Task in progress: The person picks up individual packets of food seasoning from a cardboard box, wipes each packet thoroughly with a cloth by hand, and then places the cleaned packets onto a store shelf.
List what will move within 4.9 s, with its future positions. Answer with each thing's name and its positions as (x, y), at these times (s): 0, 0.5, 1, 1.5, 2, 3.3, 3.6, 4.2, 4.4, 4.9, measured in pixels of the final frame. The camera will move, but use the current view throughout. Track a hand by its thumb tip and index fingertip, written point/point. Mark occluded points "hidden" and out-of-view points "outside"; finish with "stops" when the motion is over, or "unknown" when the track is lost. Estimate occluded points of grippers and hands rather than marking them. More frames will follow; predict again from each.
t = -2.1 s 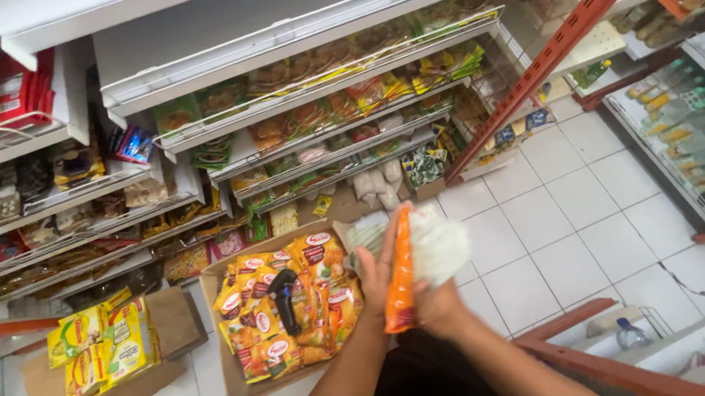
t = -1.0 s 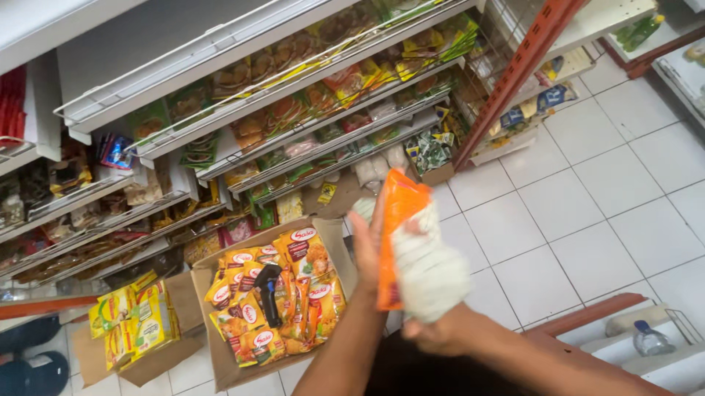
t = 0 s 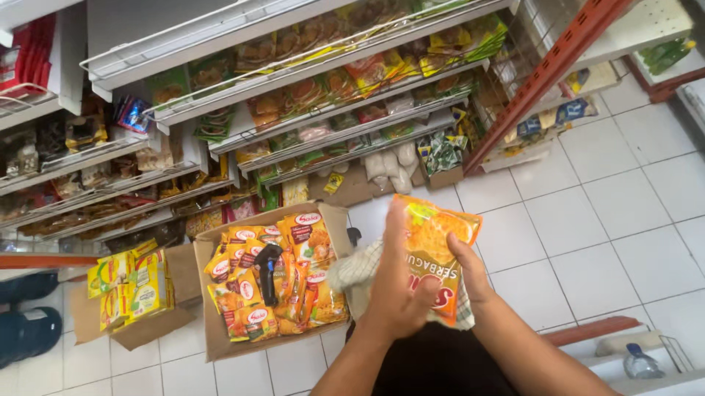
orange Sajiku seasoning packet: (436, 259) (395, 271) (311, 265) (212, 326) (173, 326) (151, 334) (108, 343) (137, 333) (153, 353) (216, 322)
white and green checkered cloth: (361, 268) (453, 224) (331, 266) (255, 293) (161, 329) (167, 278) (144, 333) (191, 308) (179, 290) (261, 377)
left hand: (429, 283)/(398, 213) (377, 271)/(385, 256) (300, 295)/(325, 256) (196, 353)/(207, 289) (137, 349)/(190, 292) (85, 336)/(134, 273) (42, 356)/(96, 274) (68, 368)/(56, 294) (103, 371)/(83, 300) (156, 331)/(158, 268)
right hand: (452, 236)/(418, 230) (474, 211)/(461, 198) (324, 314)/(314, 254) (259, 341)/(251, 298) (157, 388)/(155, 325) (159, 311)/(167, 264) (135, 379)/(143, 311) (189, 302)/(173, 290) (194, 290)/(157, 280) (261, 286)/(246, 271)

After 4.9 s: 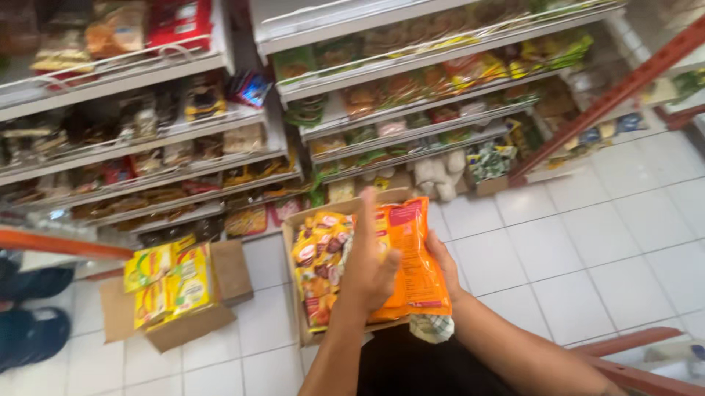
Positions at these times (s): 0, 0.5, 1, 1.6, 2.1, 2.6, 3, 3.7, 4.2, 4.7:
orange Sajiku seasoning packet: (408, 260) (489, 239) (455, 229) (388, 318) (423, 268) (408, 260) (338, 243) (301, 255) (354, 251) (347, 244)
white and green checkered cloth: (432, 326) (531, 219) (506, 236) (432, 270) (406, 232) (405, 227) (362, 265) (333, 262) (381, 301) (394, 255)
left hand: (399, 248)/(368, 195) (463, 230)/(473, 225) (463, 244)/(459, 229) (402, 328)/(395, 301) (417, 279)/(380, 245) (404, 272)/(370, 232) (315, 254)/(343, 224) (277, 258)/(311, 221) (316, 250)/(313, 232) (328, 259)/(328, 246)
right hand: (436, 233)/(401, 223) (511, 218)/(500, 205) (504, 285)/(475, 244) (444, 341)/(403, 300) (426, 237)/(385, 240) (442, 220)/(380, 225) (361, 329)/(344, 264) (324, 311)/(315, 256) (370, 237)/(362, 224) (365, 247)/(362, 226)

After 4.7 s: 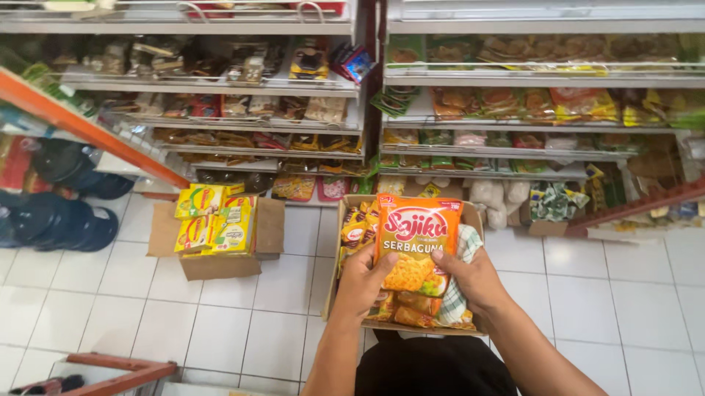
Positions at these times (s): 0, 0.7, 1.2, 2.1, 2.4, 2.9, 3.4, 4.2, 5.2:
orange Sajiku seasoning packet: (415, 244) (409, 260) (409, 242) (407, 220) (378, 229) (345, 242) (373, 287) (347, 247) (385, 294)
white and green checkered cloth: (463, 270) (452, 233) (454, 268) (436, 231) (415, 244) (383, 257) (402, 251) (393, 269) (433, 266)
left hand: (393, 254)/(392, 240) (421, 244)/(437, 222) (384, 232)/(394, 228) (394, 249)/(421, 218) (362, 245)/(388, 223) (338, 261)/(359, 241) (348, 296)/(367, 257) (327, 258)/(362, 229) (365, 278)/(386, 242)
right hand: (435, 253)/(434, 230) (439, 275)/(434, 222) (428, 276)/(433, 254) (430, 258)/(430, 206) (404, 263)/(398, 224) (365, 326)/(359, 260) (388, 273)/(369, 255) (378, 349)/(362, 280) (384, 282)/(392, 239)

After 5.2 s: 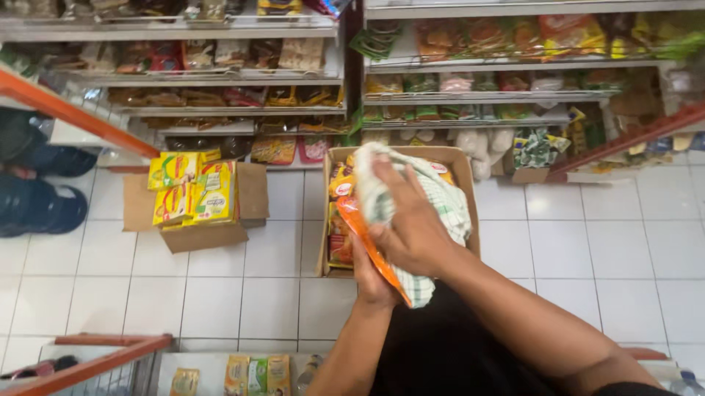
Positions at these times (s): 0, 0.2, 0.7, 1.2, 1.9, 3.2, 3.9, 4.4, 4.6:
orange Sajiku seasoning packet: (370, 249) (339, 235) (270, 266) (326, 279) (295, 306) (307, 209) (497, 224) (648, 244) (669, 246)
white and green checkered cloth: (419, 215) (396, 226) (475, 180) (416, 214) (432, 209) stops
black handheld barcode scanner: hidden hidden (384, 209) (384, 209) (366, 220) (386, 229) (450, 230) stops
left hand: (348, 233)/(367, 195) (297, 244)/(332, 202) (214, 290)/(242, 223) (275, 291)/(307, 242) (269, 318)/(294, 281) (298, 216)/(293, 198) (461, 206)/(477, 211) (635, 226)/(644, 223) (662, 212)/(674, 218)
right hand: (369, 235)/(374, 190) (360, 264)/(370, 215) (515, 173)/(499, 194) (434, 222)/(451, 200) (364, 241)/(385, 208) (388, 256)/(397, 241) (536, 259)/(537, 237) (697, 265)/(690, 235) outside/(682, 246)

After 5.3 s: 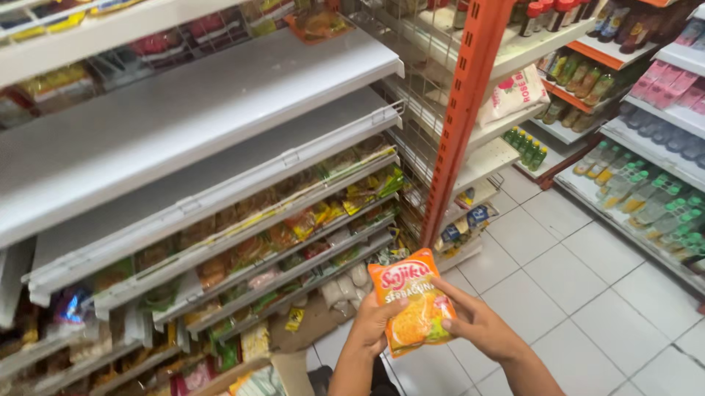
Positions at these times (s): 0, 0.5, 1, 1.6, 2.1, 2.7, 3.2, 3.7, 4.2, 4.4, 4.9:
orange Sajiku seasoning packet: (412, 301) (348, 137) outside (333, 2) (328, 7) (333, 3) outside outside hidden hidden hidden
white and green checkered cloth: (262, 385) (262, 385) (262, 385) (262, 385) (262, 385) (262, 385) (262, 385) (262, 385) (262, 385) (309, 289) (325, 384)
left hand: (406, 302)/(406, 282) (345, 160)/(318, 132) outside outside (309, 5)/(292, 1) (316, 10)/(298, 4) (318, 13)/(299, 3) (346, 87)/(336, 69) (327, 289)/(325, 289) (321, 345)/(318, 346) outside
right hand: (443, 323)/(432, 282) (379, 172)/(376, 133) outside (346, 5)/outside (344, 3)/outside outside (349, 5)/outside (438, 64)/(435, 52) (340, 274)/(334, 264) (312, 298)/(299, 279) (367, 350)/(358, 339)

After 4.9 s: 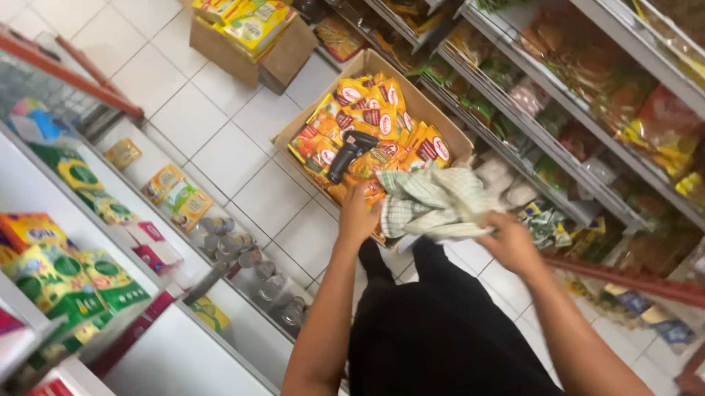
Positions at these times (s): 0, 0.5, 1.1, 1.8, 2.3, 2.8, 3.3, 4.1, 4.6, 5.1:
white and green checkered cloth: (435, 202) (566, 206) hidden hidden hidden hidden outside outside outside hidden
orange Sajiku seasoning packet: hidden hidden (394, 187) (388, 247) (393, 217) (415, 237) (484, 279) (548, 305) (618, 351) outside
left hand: (380, 200)/(368, 183) (382, 167)/(376, 149) (370, 207)/(388, 188) (391, 222)/(434, 193) (379, 208)/(415, 184) (387, 220)/(440, 191) (478, 301)/(470, 210) (554, 308)/(544, 277) (663, 370)/(656, 342) outside/(696, 382)
right hand: (478, 240)/(485, 227) (587, 288)/(601, 295) (464, 247)/(475, 233) (408, 293)/(412, 216) (420, 322)/(416, 263) (425, 315)/(449, 253) (476, 252)/(464, 205) (595, 292)/(570, 290) (658, 348)/(619, 348) outside

